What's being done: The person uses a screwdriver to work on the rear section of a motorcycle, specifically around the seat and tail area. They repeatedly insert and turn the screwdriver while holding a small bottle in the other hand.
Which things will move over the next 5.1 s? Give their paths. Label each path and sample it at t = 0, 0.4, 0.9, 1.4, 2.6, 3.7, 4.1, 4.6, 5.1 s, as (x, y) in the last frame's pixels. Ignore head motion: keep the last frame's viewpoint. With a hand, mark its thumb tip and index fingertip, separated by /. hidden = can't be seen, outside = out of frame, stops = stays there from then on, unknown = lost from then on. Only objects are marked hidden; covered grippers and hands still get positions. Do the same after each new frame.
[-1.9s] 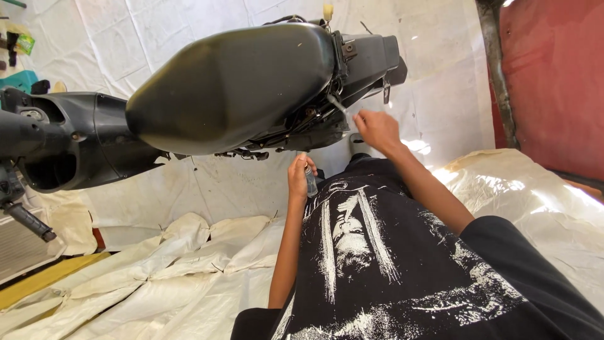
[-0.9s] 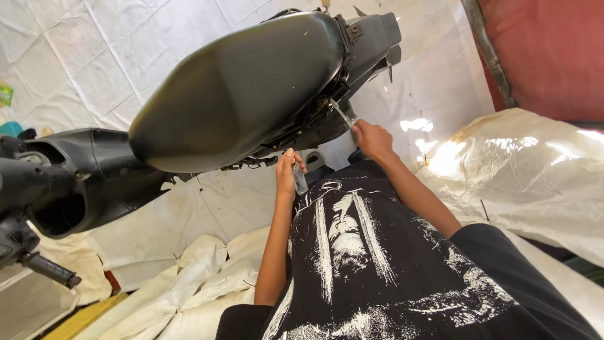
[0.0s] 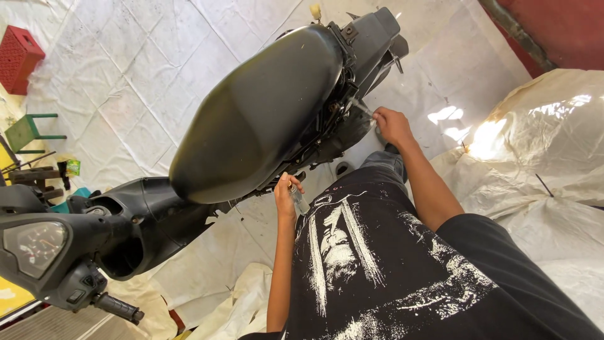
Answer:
slim metal hand tool (screwdriver): (365, 110) (358, 108) (364, 108) (357, 115) (347, 120) (347, 111) (347, 109) (340, 118) (346, 118)
right hand: (375, 115)/(374, 117) (366, 111)/(365, 114) (374, 114)/(372, 117) (365, 125)/(362, 128) (345, 130)/(338, 133) (343, 115)/(340, 114) (346, 112)/(342, 111) (335, 125)/(332, 125) (344, 120)/(341, 122)

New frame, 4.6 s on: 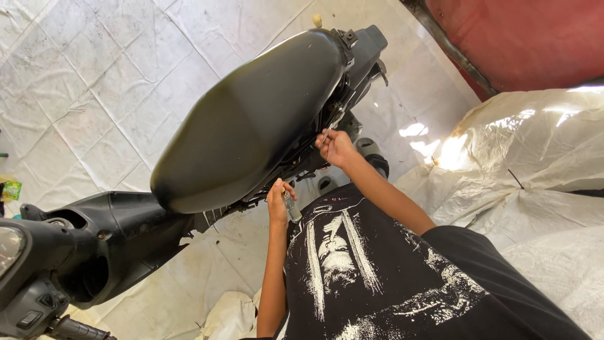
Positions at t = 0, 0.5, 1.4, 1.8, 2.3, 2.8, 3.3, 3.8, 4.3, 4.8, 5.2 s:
slim metal hand tool (screwdriver): (333, 124) (338, 123) (340, 118) (346, 116) (341, 127) (334, 136) (334, 134) (324, 140) (320, 135) (316, 134) (315, 134)
small clear bottle: (292, 207) (291, 208) (293, 206) (293, 205) (295, 203) (297, 202) (298, 204) (302, 206) stops
left hand: (279, 180)/(290, 189) (278, 181)/(289, 191) (280, 178)/(291, 188) (280, 178)/(292, 187) (282, 175)/(294, 185) (285, 175)/(296, 185) (286, 176)/(297, 186) (290, 178)/(301, 187) (290, 183)/(302, 191) stops
right hand: (328, 130)/(325, 130) (337, 126)/(334, 127) (341, 132)/(337, 138) (352, 128)/(347, 132) (350, 137)/(349, 142) (346, 143)/(347, 147) (348, 138)/(348, 141) (339, 142)/(341, 144) (335, 139)/(338, 143) (331, 138)/(332, 143) (331, 138)/(330, 143)

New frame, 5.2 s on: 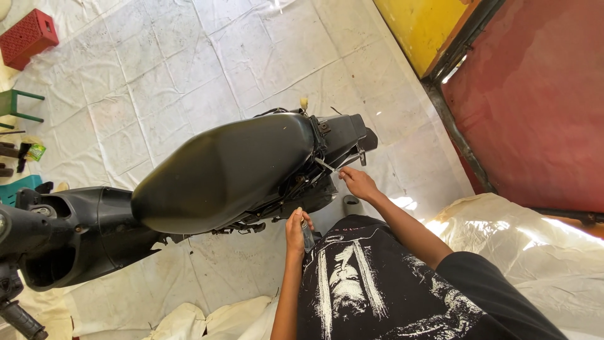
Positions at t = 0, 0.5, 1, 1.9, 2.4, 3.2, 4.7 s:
slim metal hand tool (screwdriver): (328, 167) (329, 168) (329, 171) (331, 174) (330, 174) (337, 176) (360, 159)
right hand: (343, 174)/(341, 179) (343, 176)/(340, 182) (341, 178)/(338, 185) (341, 183)/(339, 190) (338, 181)/(335, 188) (344, 183)/(340, 188) (365, 171)/(360, 176)

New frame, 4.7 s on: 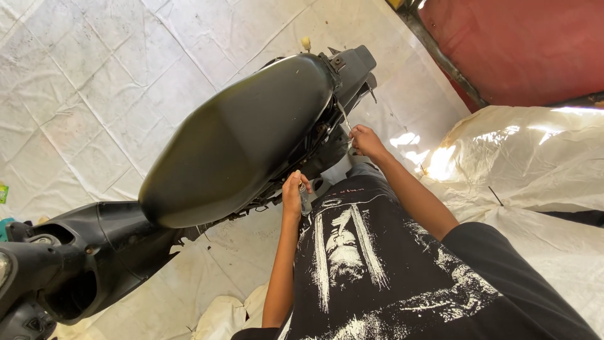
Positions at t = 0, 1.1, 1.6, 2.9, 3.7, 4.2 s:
slim metal hand tool (screwdriver): (345, 118) (350, 118) (345, 120) (343, 134) (336, 136) (338, 131)
right hand: (353, 129)/(348, 136) (357, 129)/(353, 134) (354, 129)/(349, 138) (347, 145)/(344, 153) (339, 147)/(335, 155) (342, 141)/(338, 149)

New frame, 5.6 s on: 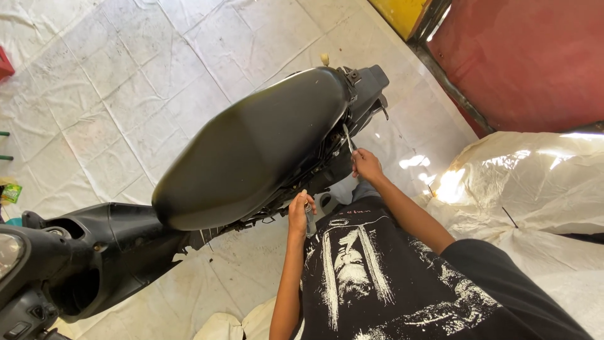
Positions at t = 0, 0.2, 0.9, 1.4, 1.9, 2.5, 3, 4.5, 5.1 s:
slim metal hand tool (screwdriver): (350, 143) (347, 150) (351, 143) (340, 156) (342, 145) (340, 149) (339, 154) (338, 148) (360, 157)
small clear bottle: (311, 220) (311, 219) (310, 222) (310, 222) (308, 217) (311, 221) (311, 219) (318, 210) (328, 198)
left hand: (305, 192)/(312, 203) (304, 190)/(312, 202) (304, 193)/(312, 205) (304, 193)/(312, 204) (302, 189)/(310, 199) (305, 191)/(313, 203) (306, 190)/(313, 201) (312, 184)/(323, 199) (310, 170)/(325, 185)
right hand: (355, 152)/(351, 160) (352, 161)/(347, 169) (355, 152)/(349, 157) (343, 166)/(338, 172) (341, 149)/(336, 151) (339, 155)/(335, 157) (337, 163)/(334, 165) (336, 159)/(332, 161) (370, 163)/(368, 171)

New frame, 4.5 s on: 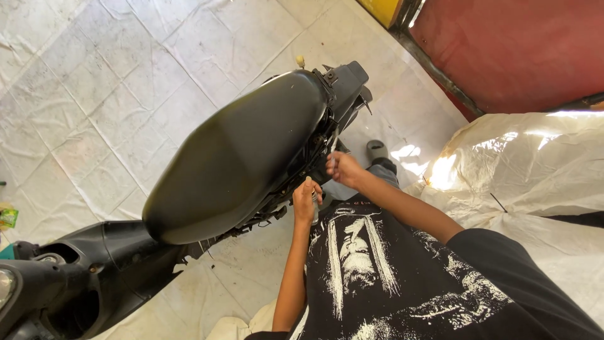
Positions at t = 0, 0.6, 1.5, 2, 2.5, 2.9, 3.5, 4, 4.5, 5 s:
slim metal hand tool (screwdriver): (334, 143) (356, 151) (322, 151) (329, 135) (327, 135) (324, 132) (329, 131) (329, 119) (329, 125) (337, 134)
small clear bottle: (315, 204) (324, 191) (324, 199) (324, 204) (316, 196) (319, 197) (327, 198) stops
left hand: (308, 178)/(320, 193) (306, 163)/(321, 178) (314, 182)/(332, 188) (333, 194)/(306, 180) (324, 188)/(298, 173) (326, 190)/(295, 178) (335, 191)/(299, 179) stops
right hand: (332, 154)/(328, 156) (365, 156)/(364, 165) (339, 155)/(338, 155) (339, 133)/(346, 133) (337, 131)/(343, 132) (334, 131)/(340, 133) (340, 127)/(347, 127) (344, 114)/(347, 116) (341, 118)/(345, 121) (349, 128)/(352, 128)

